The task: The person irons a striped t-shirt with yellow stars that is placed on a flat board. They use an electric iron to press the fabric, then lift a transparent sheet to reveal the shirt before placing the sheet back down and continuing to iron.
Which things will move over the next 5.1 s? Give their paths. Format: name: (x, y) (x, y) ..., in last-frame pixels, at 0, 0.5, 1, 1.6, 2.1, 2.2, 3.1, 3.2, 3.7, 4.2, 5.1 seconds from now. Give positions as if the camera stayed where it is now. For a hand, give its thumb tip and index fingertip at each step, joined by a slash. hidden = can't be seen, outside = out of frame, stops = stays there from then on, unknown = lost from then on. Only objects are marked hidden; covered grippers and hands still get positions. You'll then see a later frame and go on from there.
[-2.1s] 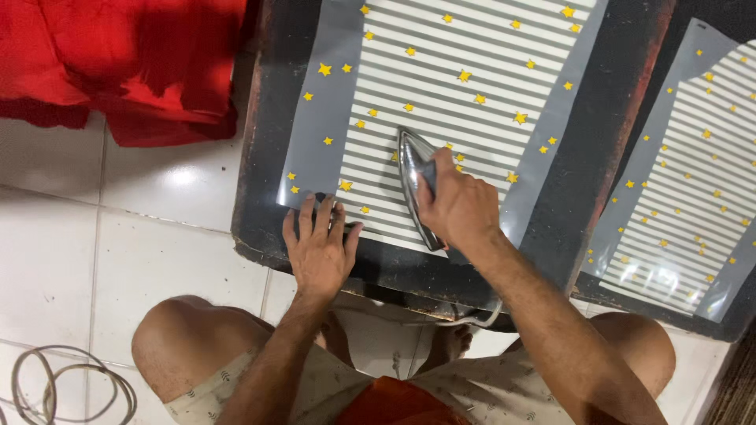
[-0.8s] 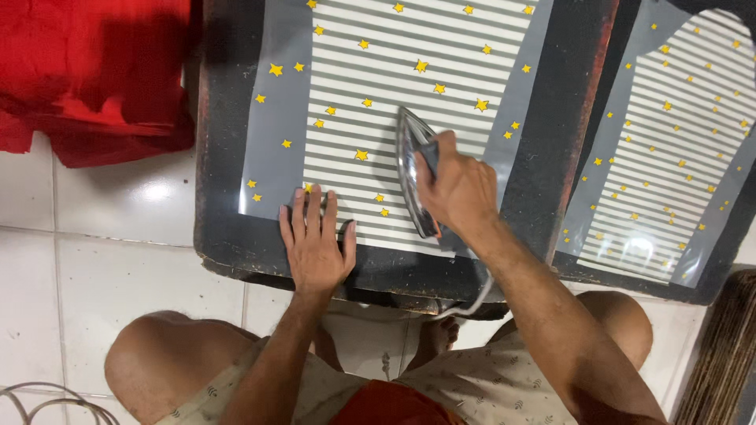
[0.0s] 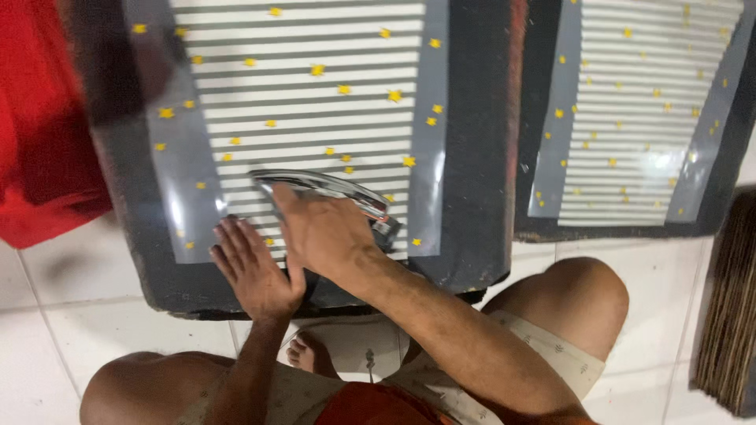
electric iron: (331, 201) (374, 186) (390, 144) (390, 148) (388, 163) (390, 184) (367, 215) (358, 221) (324, 171) (259, 220) (229, 258)
left hand: (292, 250)/(242, 221) (300, 248)/(245, 222) (297, 247)/(245, 222) (298, 248)/(253, 219) (299, 249)/(256, 220) (297, 248)/(253, 221) (292, 250)/(247, 222) (290, 250)/(247, 222) (286, 250)/(242, 223) (249, 273)/(201, 255) (234, 304)/(237, 268)
right hand: (280, 229)/(287, 210) (339, 199)/(346, 177) (366, 144)/(386, 125) (366, 139)/(378, 130) (361, 165)/(381, 153) (360, 186)/(379, 171) (355, 214)/(371, 190) (348, 221)/(360, 200) (304, 157)/(323, 136) (250, 238)/(255, 211) (224, 275)/(227, 246)

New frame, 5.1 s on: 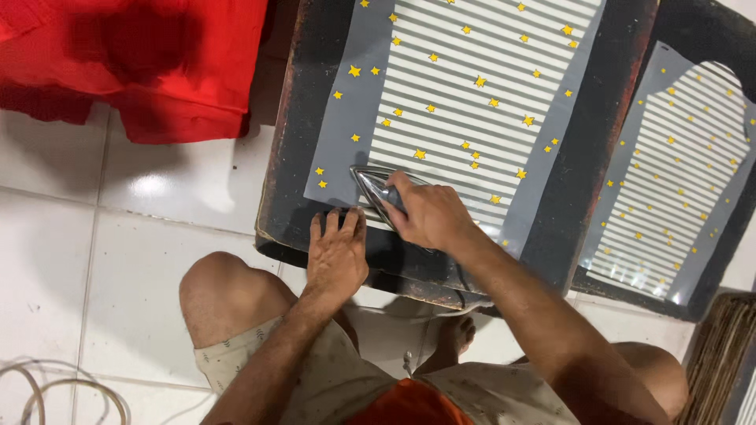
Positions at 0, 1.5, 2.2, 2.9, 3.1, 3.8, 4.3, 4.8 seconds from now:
electric iron: (393, 198) (419, 106) (439, 60) (456, 34) (448, 29) (533, 101) (529, 105) (510, 44)
left hand: (357, 245)/(361, 217) (368, 172)/(375, 136) (382, 175)/(383, 141) (386, 177)/(384, 140) (383, 174)/(384, 139) (380, 175)/(388, 141) (382, 174)/(387, 141) (388, 173)/(389, 142)
right hand: (388, 210)/(391, 188) (415, 77)/(434, 70) (435, 15)/(462, 8) outside outside (548, 72)/(573, 68) (547, 70)/(563, 70) outside

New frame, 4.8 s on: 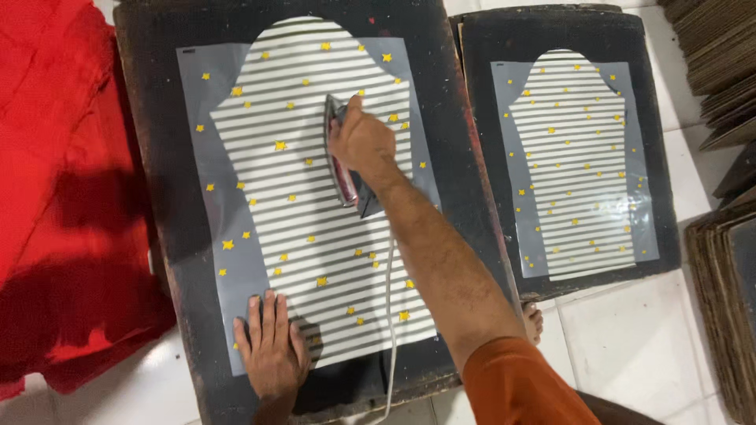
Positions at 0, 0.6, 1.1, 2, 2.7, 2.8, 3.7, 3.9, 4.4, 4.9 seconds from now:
electric iron: (350, 156) (392, 134) (354, 136) (410, 229) (423, 318) (423, 325) (276, 133) (274, 131) (297, 104) (357, 97)
left hand: (293, 324)/(282, 296) (295, 326)/(281, 294) (295, 325)/(281, 293) (297, 327)/(288, 298) (297, 310)/(287, 297) (307, 296)/(285, 276) (308, 273)/(279, 243) stops
right hand: (331, 120)/(355, 102) (385, 100)/(403, 93) (337, 103)/(356, 88) (408, 205)/(430, 185) (414, 311)/(428, 297) (417, 312)/(429, 296) (253, 104)/(261, 82) (253, 105)/(259, 75) (278, 69)/(300, 45) (345, 59)/(367, 51)

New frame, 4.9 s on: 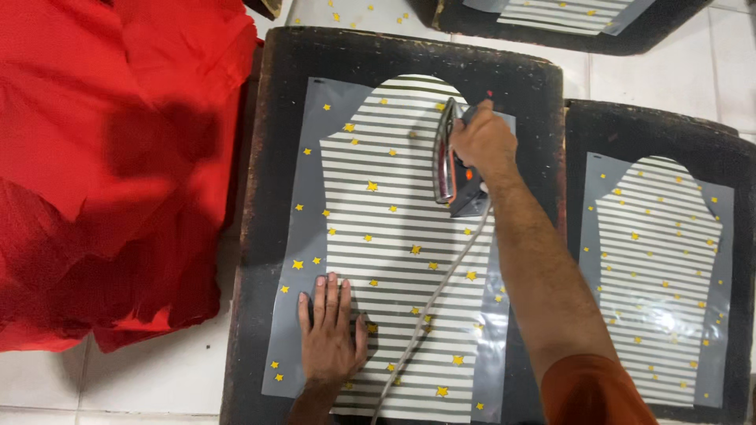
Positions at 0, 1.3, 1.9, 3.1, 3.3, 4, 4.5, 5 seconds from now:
electric iron: (456, 157) (374, 166) (466, 157) (467, 272) (455, 294) (442, 279) (484, 278) outside
left hand: (361, 317)/(346, 279) (363, 318)/(349, 282) (365, 319)/(349, 283) (354, 322)/(339, 285) (329, 313)/(321, 279) (360, 339)/(349, 303) (337, 346)/(318, 309) outside
right hand: (457, 120)/(479, 118) (360, 147)/(369, 115) (470, 119)/(488, 116) (470, 246)/(488, 236) (453, 274)/(473, 263) (439, 258)/(458, 248) (494, 264)/(515, 250) outside

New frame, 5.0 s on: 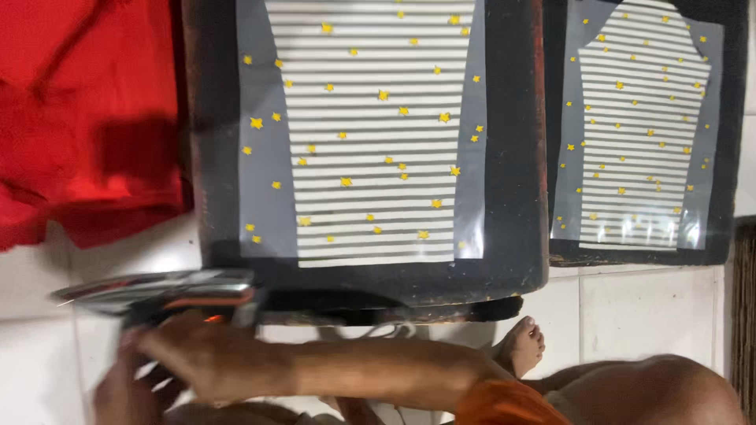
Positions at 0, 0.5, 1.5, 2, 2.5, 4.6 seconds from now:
electric iron: (171, 301) (105, 360) hidden hidden hidden outside
black board with striped fabric and star sheet: (366, 106) (366, 106) (362, 104) (361, 109) (390, 117) (529, 196)
left hand: (154, 350)/(162, 331) (118, 359)/(118, 353) (159, 211)/(164, 222) (245, 262)/(244, 261) (226, 275)/(221, 255) outside
right hand: (170, 374)/(149, 356) (487, 212)/(484, 177) (536, 194)/(536, 183) (529, 181)/(528, 175) (550, 186)/(561, 179) (524, 216)/(524, 202)

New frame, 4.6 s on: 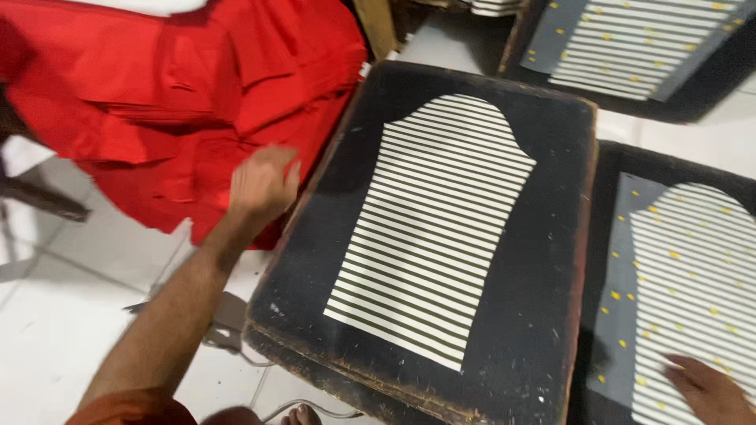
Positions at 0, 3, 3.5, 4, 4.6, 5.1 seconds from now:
transparent sheet with yellow stars: hidden (509, 70) (442, 215) (431, 259) (436, 237) (442, 226)
left hand: (292, 156)/(290, 146) outside (305, 240)/(299, 228) (319, 312)/(338, 310) (361, 181)/(347, 136) (351, 249)/(354, 228)
right hand: (664, 373)/(664, 357) (610, 146)/(605, 129) (500, 347)/(458, 305) (486, 348)/(489, 298) (483, 338)/(489, 292) (492, 314)/(501, 271)

